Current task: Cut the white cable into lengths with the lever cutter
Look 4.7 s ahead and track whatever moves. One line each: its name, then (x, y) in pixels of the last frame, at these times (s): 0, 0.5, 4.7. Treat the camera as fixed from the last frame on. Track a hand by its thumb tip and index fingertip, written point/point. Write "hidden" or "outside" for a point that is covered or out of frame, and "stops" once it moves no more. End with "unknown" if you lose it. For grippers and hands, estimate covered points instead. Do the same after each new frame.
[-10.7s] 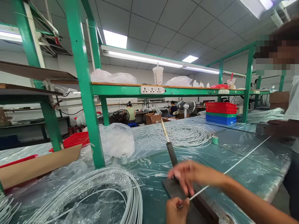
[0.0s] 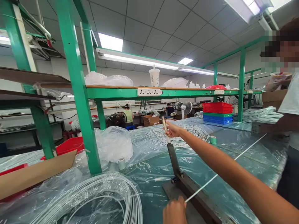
white cable: (215, 177) (218, 176) (194, 160)
cutter lever with wooden handle: (171, 147) (191, 160) (168, 151)
left hand: (181, 204)/(184, 207) (189, 195)/(185, 210) (132, 188)/(140, 180)
right hand: (167, 120)/(162, 130) (200, 137)/(200, 144) unknown

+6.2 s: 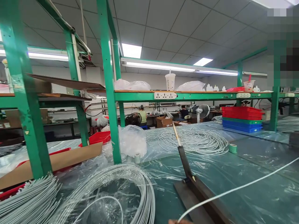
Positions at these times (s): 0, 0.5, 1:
white cable: hidden (231, 192) (241, 181)

